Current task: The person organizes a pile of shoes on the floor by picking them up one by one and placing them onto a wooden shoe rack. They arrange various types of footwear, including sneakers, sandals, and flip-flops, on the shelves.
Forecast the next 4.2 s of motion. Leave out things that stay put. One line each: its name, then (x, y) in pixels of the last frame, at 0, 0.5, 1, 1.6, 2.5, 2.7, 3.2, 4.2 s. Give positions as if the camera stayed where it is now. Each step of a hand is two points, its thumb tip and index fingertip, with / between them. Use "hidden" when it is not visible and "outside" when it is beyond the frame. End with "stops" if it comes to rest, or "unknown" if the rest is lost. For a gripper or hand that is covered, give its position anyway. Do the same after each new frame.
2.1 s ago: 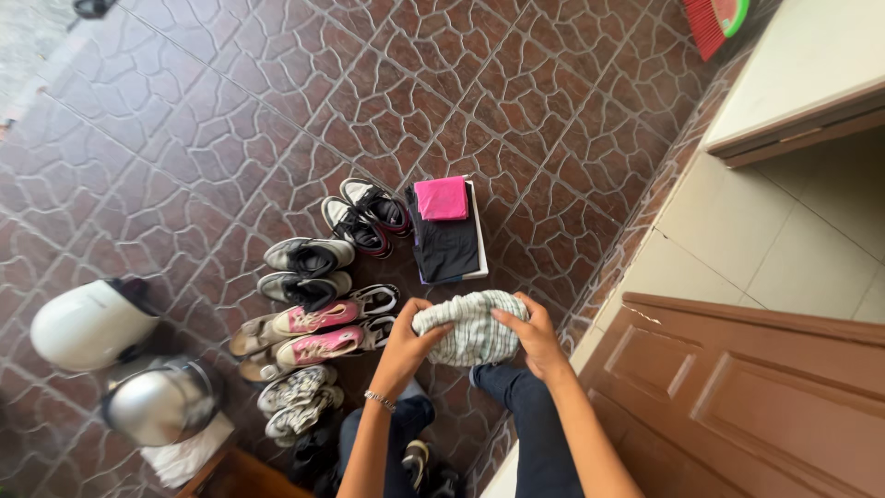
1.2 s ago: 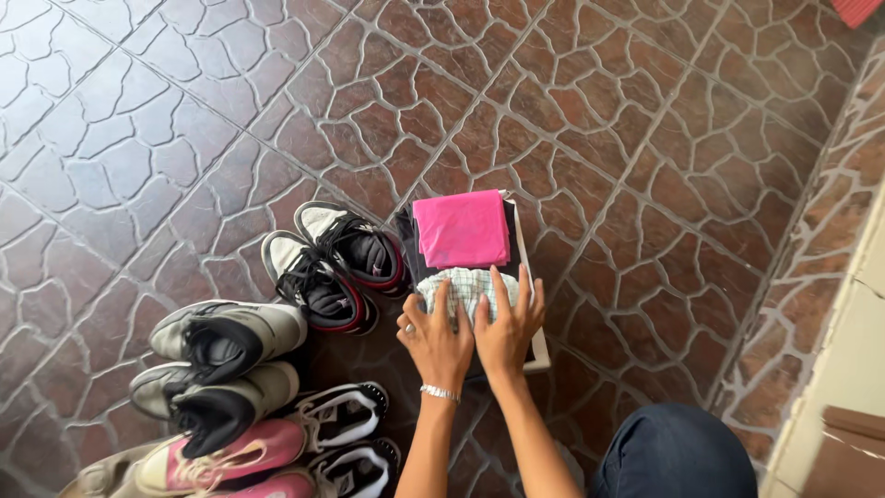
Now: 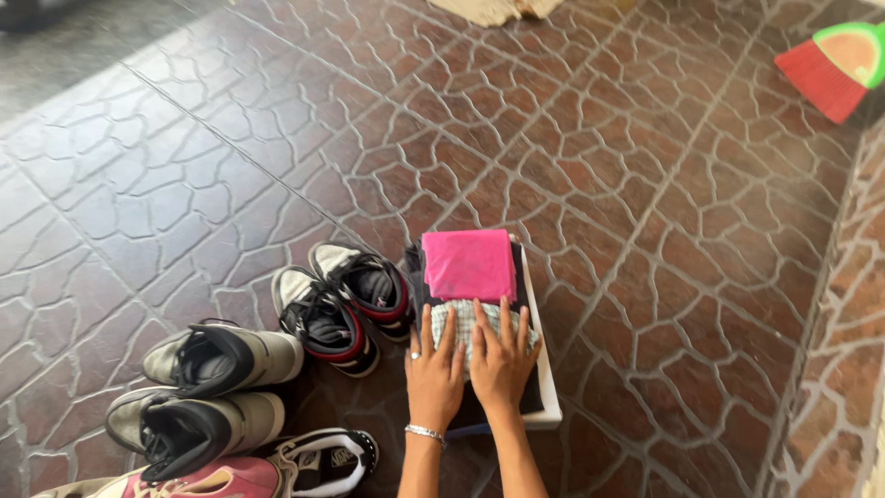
green and white plaid cloth: (474, 328) (472, 325) (483, 333) (483, 333) (484, 330) (490, 327) (463, 312) hidden
shoebox topped with folded black and pink items: (480, 325) (480, 325) (480, 325) (489, 320) (482, 323) (486, 317) (465, 302) hidden
left hand: (461, 347)/(451, 312) (466, 339)/(456, 306) (469, 352)/(437, 311) (457, 357)/(407, 332) (464, 369)/(436, 339) (469, 368)/(442, 337) (449, 358)/(416, 318) unknown
right hand: (473, 329)/(477, 302) (476, 324)/(480, 297) (486, 331)/(513, 297) (545, 342)/(549, 320) (532, 346)/(534, 323) (538, 344)/(540, 317) (530, 330)/(531, 306) unknown

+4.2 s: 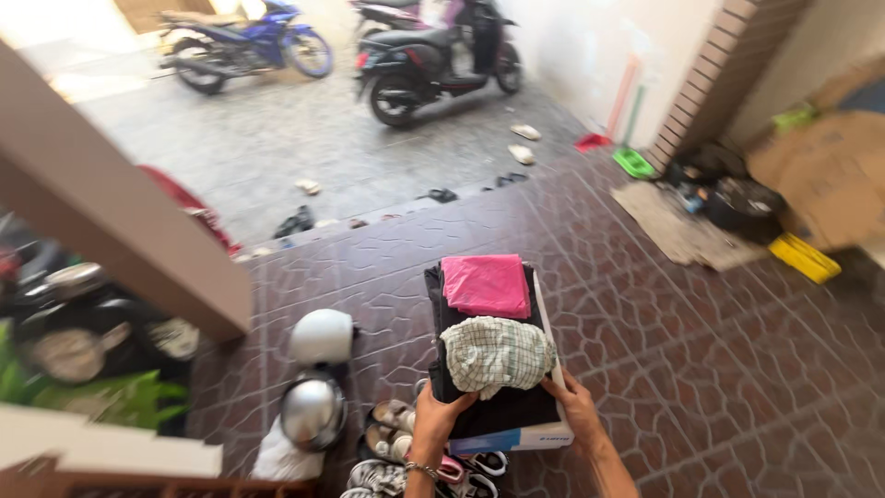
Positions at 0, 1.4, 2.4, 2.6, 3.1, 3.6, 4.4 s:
green and white plaid cloth: (496, 354) outside outside outside outside outside outside
shoebox topped with folded black and pink items: (498, 354) (194, 457) outside outside outside outside outside
left hand: (477, 393)/(461, 371) outside outside outside outside outside outside
right hand: (545, 378)/(539, 362) (199, 455)/(205, 427) outside outside outside outside outside

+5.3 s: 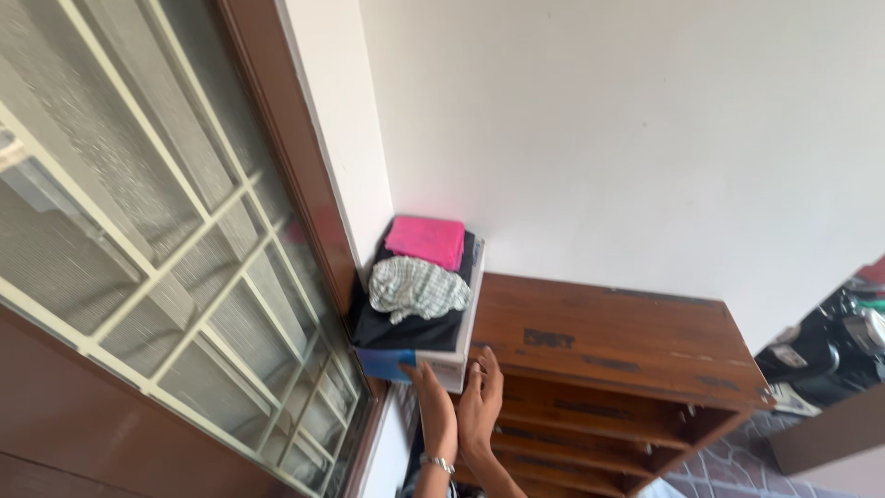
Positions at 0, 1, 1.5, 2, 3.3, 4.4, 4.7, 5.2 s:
white and black chunky sneaker: outside outside outside outside outside outside outside (651, 439)
left hand: (423, 362)/(402, 365) (478, 492)/(481, 488) outside outside outside outside outside outside/(626, 473)
right hand: (479, 367)/(487, 349) outside/(545, 490) outside outside outside outside outside outside/(639, 494)

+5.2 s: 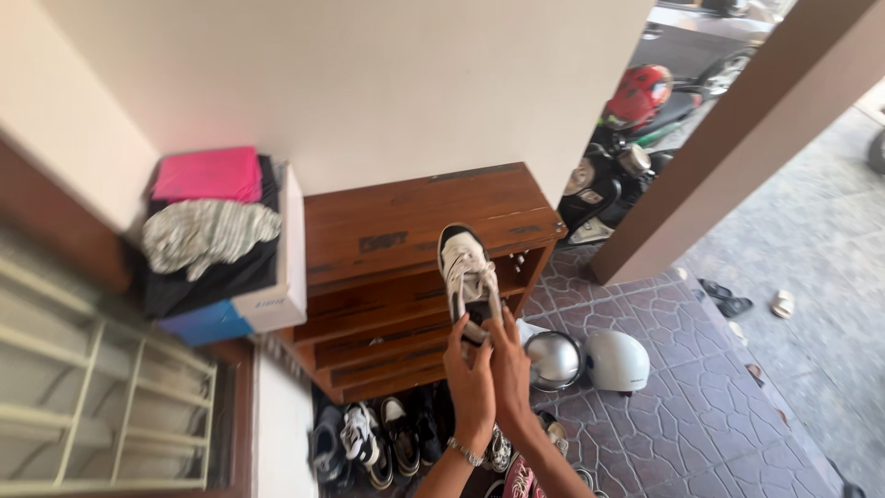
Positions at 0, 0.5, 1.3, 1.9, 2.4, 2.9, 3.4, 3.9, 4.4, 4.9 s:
white and black chunky sneaker: (469, 278) (521, 197) (524, 192) (528, 189) (528, 190) (528, 195) (536, 187) stops
white and black chunky sneaker: (359, 433) (359, 433) (359, 433) (359, 433) (359, 433) (359, 433) (359, 433) (359, 433) (359, 433) (365, 415)
left hand: (488, 337)/(471, 315) (539, 242)/(521, 224) (537, 225)/(530, 216) (537, 217)/(527, 205) (542, 216)/(531, 203) (545, 219)/(532, 206) (521, 272)/(495, 247) (417, 386)/(405, 379) (381, 438)/(371, 434) (372, 434)/(361, 431)
right hand: (482, 345)/(487, 326) (524, 250)/(534, 234) (526, 244)/(547, 216) (527, 239)/(564, 213) (528, 233)/(564, 210) (531, 239)/(566, 213) (501, 271)/(553, 243) (416, 388)/(438, 347) (385, 439)/(396, 405) (374, 445)/(373, 416)

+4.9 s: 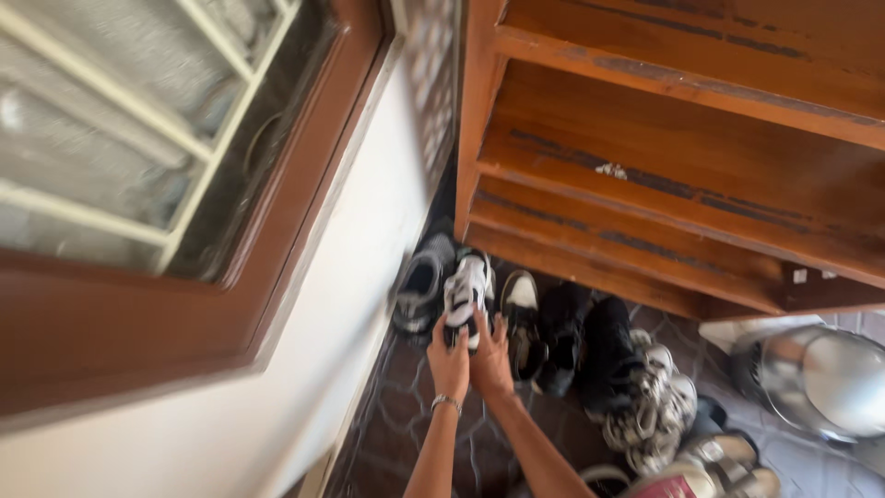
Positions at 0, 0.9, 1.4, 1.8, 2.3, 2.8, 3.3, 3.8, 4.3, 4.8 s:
white and black chunky sneaker: (467, 296) (469, 303) (478, 321) (524, 355) hidden hidden hidden hidden hidden hidden
left hand: (465, 330)/(448, 314) (469, 337)/(458, 327) (485, 367)/(471, 353) (543, 461)/(505, 424) unknown
right hand: (458, 347)/(478, 305) (462, 349)/(468, 318) (468, 384)/(482, 344) (514, 496)/(546, 409) unknown

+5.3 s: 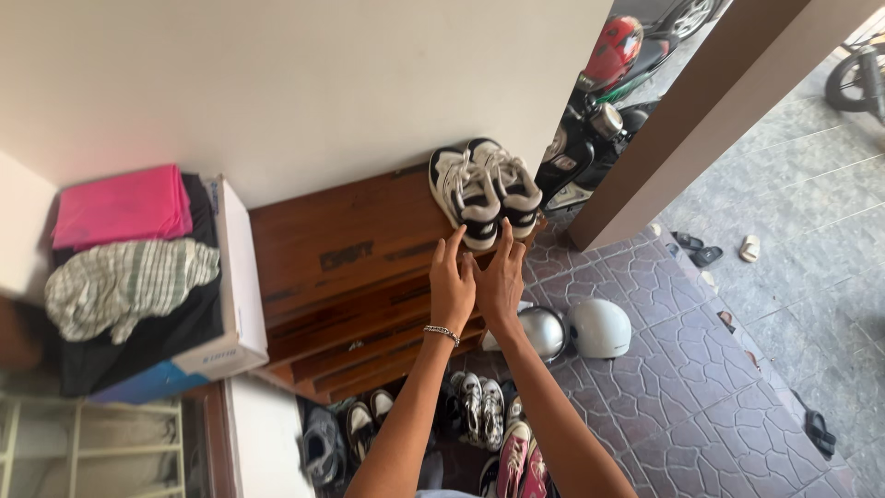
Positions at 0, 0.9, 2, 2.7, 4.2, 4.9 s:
dark sneaker with cream toe: (383, 412) hidden (391, 406) (390, 413) (411, 395) (419, 243)
left hand: (468, 255)/(462, 227) (394, 402)/(386, 394) (401, 429)/(396, 425) (396, 437)/(397, 429) (437, 456)/(431, 431) (436, 297)/(431, 274)
right hand: (469, 256)/(508, 220) (422, 391)/(435, 357) (409, 447)/(408, 427) (397, 449)/(397, 437) (435, 476)/(431, 446) (429, 323)/(434, 298)

